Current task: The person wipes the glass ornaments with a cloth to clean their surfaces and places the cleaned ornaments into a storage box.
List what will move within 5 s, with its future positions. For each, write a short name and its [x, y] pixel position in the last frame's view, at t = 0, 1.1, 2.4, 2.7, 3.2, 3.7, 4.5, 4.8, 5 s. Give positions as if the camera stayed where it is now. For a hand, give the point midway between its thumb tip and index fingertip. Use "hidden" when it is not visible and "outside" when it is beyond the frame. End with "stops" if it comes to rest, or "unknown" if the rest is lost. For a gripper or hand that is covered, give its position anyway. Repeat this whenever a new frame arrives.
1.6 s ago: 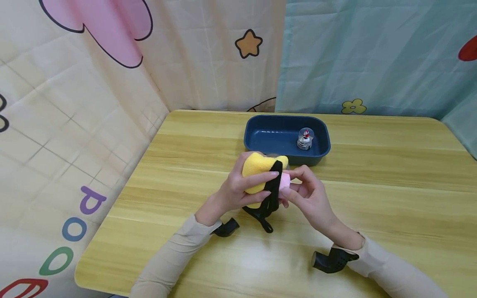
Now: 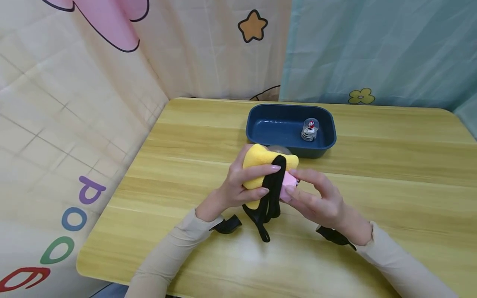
glass globe ornament with pink base: [287, 186] [287, 178] stops
right hand: [284, 198] [287, 182] [289, 173] [287, 175] [285, 181] [286, 187] [287, 184] [287, 182] [287, 179]

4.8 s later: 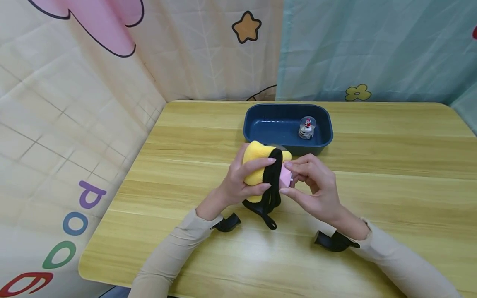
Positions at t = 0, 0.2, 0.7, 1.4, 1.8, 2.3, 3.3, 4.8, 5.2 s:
right hand: [283, 181] [283, 178] [283, 175] [283, 179] [281, 183] [281, 188] [279, 191] [281, 184] [282, 182]

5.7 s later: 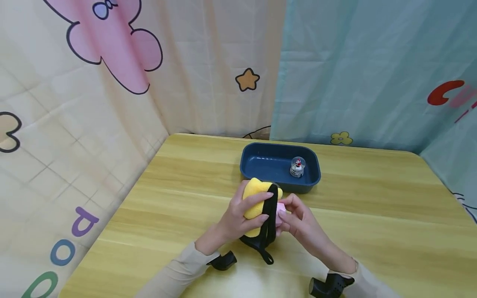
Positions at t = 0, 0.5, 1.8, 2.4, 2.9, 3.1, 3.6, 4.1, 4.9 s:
left hand: [268, 207] [267, 207] [267, 202] [267, 205] [267, 209] [268, 211] [273, 218] [275, 218] [270, 209]
right hand: [278, 209] [276, 214] [274, 228] [277, 227] [277, 221] [276, 216] [280, 212] [280, 208] [278, 214]

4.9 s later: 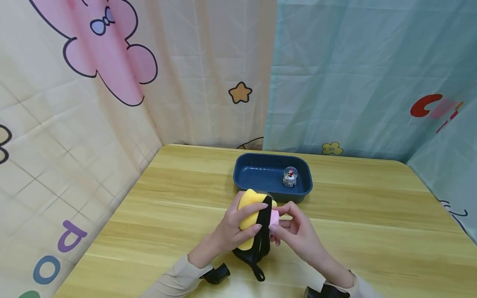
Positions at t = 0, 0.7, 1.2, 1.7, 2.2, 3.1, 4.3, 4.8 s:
glass globe ornament with pink base: [274, 220] [272, 224] [270, 222] [275, 221] [278, 230] [277, 222] [274, 223] [273, 225]
left hand: [262, 217] [260, 211] [258, 208] [261, 212] [263, 219] [258, 215] stops
right hand: [270, 222] [268, 227] [267, 223] [270, 223] [270, 219] [271, 216] [269, 223] [266, 232]

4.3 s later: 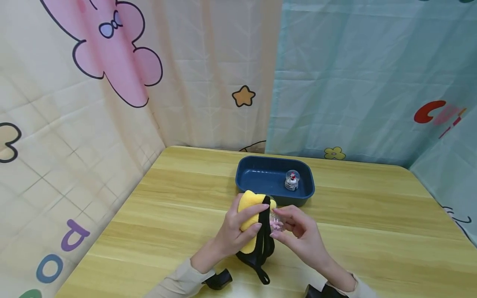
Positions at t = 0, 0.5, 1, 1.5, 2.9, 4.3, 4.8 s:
right hand: [272, 224] [269, 233] [270, 233] [270, 228] [272, 223] [271, 236] [273, 232]

